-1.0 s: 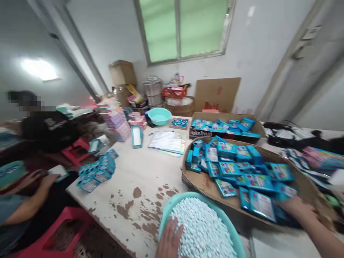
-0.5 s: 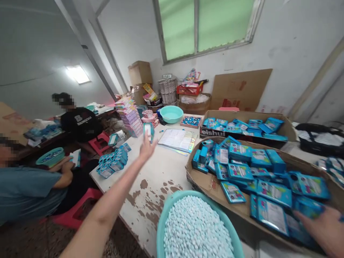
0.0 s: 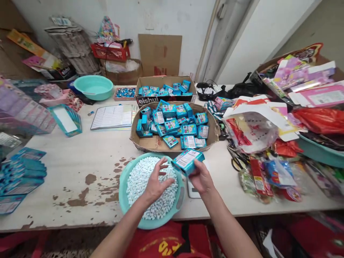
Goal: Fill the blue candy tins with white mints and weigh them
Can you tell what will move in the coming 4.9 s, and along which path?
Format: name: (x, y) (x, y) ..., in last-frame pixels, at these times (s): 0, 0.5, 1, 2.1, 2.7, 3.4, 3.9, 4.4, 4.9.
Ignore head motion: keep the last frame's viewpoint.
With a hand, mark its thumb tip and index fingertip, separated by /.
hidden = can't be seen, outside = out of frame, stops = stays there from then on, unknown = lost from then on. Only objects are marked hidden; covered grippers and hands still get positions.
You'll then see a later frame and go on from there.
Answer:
blue candy tin: (188, 161) (181, 180) (193, 203) (166, 192) (167, 188) (167, 186) (180, 192) (179, 195) (163, 192)
left hand: (171, 178)/(165, 160) (184, 188)/(181, 178) (165, 176)/(163, 167) (154, 169)/(155, 175) (158, 163)/(158, 168) (158, 167)/(161, 169) (159, 172)/(159, 168) (163, 177)/(161, 180) (151, 171)/(152, 174)
right hand: (192, 160)/(191, 151) (192, 189)/(193, 176) (196, 203)/(196, 187) (159, 194)/(163, 186) (158, 190)/(163, 181) (160, 190)/(165, 181) (174, 197)/(180, 185) (175, 199)/(180, 189) (158, 195)/(162, 186)

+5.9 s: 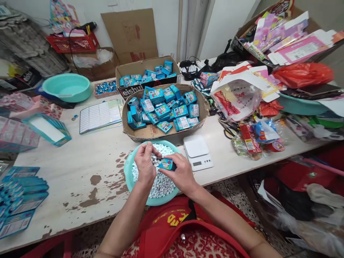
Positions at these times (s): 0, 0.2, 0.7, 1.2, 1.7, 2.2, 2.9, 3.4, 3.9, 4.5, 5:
blue candy tin: (166, 164) (166, 161) (164, 161) (203, 172) (232, 187) (230, 182) (220, 182) (218, 175) (219, 153) (198, 138) (198, 138)
left hand: (151, 140)/(151, 147) (151, 139)/(152, 145) (152, 141)/(155, 145) (174, 146)/(173, 150) (206, 174)/(202, 171) (207, 169)/(205, 167) (169, 161)/(166, 154) (164, 137)/(161, 129) (169, 123)/(165, 120) (167, 154)/(163, 156) (144, 146)/(147, 150)
right hand: (159, 167)/(163, 157) (159, 166)/(163, 156) (158, 166)/(161, 155) (202, 175)/(205, 166) (230, 187)/(233, 184) (228, 181)/(231, 178) (217, 181)/(221, 177) (216, 176)/(220, 171) (218, 153)/(221, 150) (210, 149)/(213, 144) (221, 174)/(222, 173)

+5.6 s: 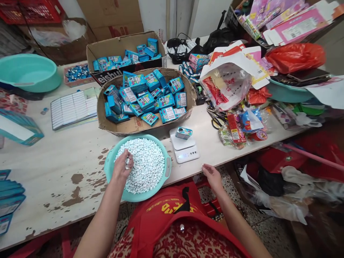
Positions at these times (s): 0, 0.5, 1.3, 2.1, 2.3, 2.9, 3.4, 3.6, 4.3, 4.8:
blue candy tin: (184, 133) (184, 133) (184, 133) (184, 133) (184, 133) (167, 143) (158, 148) (163, 147) (66, 173) (66, 175)
blue candy tin: hidden hidden hidden hidden hidden (153, 107) (153, 107) (153, 107) (153, 107) (145, 106)
left hand: (129, 148)/(129, 154) (164, 113)/(166, 125) (169, 110)/(173, 120) (177, 127)/(173, 136) (172, 122)/(172, 131) (147, 131)/(160, 137) (145, 143)/(148, 144) (143, 153)/(141, 147) (66, 172)/(53, 173) (113, 161)/(110, 155)
right hand: (202, 167)/(203, 165) (207, 167)/(208, 166) (213, 169)/(212, 169) (209, 174)/(209, 173) (205, 163)/(207, 159) (168, 145)/(169, 139) (158, 153)/(161, 144) (158, 152)/(163, 142) (147, 103)/(154, 95) (145, 109)/(145, 101)

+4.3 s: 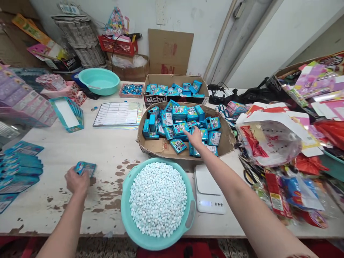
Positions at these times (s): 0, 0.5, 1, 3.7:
blue candy tin: (192, 127) (181, 132) (191, 187) (174, 208)
left hand: (89, 169)/(78, 166) (138, 179)/(136, 170) (163, 182)/(162, 181) (168, 188)/(169, 191)
right hand: (184, 131)/(192, 125) (181, 135)/(182, 128) (191, 187)/(192, 180) (165, 214)/(168, 205)

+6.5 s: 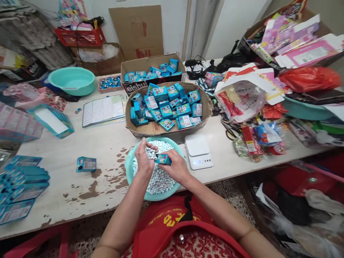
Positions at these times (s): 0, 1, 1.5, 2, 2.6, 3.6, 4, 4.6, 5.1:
blue candy tin: (163, 159) (167, 157) (165, 158) (165, 158) (166, 157) (200, 140) stops
blue candy tin: (167, 124) (167, 124) (167, 124) (167, 124) (167, 124) (170, 124) (177, 169) (179, 165) (164, 162)
left hand: (147, 137)/(149, 146) (153, 134)/(152, 137) (150, 134)/(149, 139) (150, 132)/(149, 137) (152, 137)/(152, 140) (175, 124)/(173, 122) (158, 153)/(157, 147) (160, 151)/(158, 155) (153, 146)/(152, 149)
right hand: (160, 163)/(160, 154) (161, 161)/(161, 151) (160, 161)/(160, 151) (162, 159)/(163, 149) (167, 159)/(168, 149) (196, 148)/(209, 131) (174, 175)/(178, 162) (174, 168)/(179, 161) (159, 167)/(162, 158)

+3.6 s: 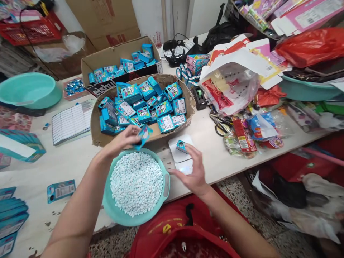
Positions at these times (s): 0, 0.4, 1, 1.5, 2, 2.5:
blue candy tin: (142, 137) (149, 199) (151, 193) (135, 189) stops
left hand: (144, 140)/(145, 135) (135, 171)/(134, 162) (136, 170)/(136, 173) (114, 178)/(116, 180) (112, 173)/(120, 177) (115, 173)/(119, 174)
right hand: (171, 169)/(184, 146) (143, 212)/(150, 189) (146, 199)/(154, 185) (132, 194)/(134, 184) stops

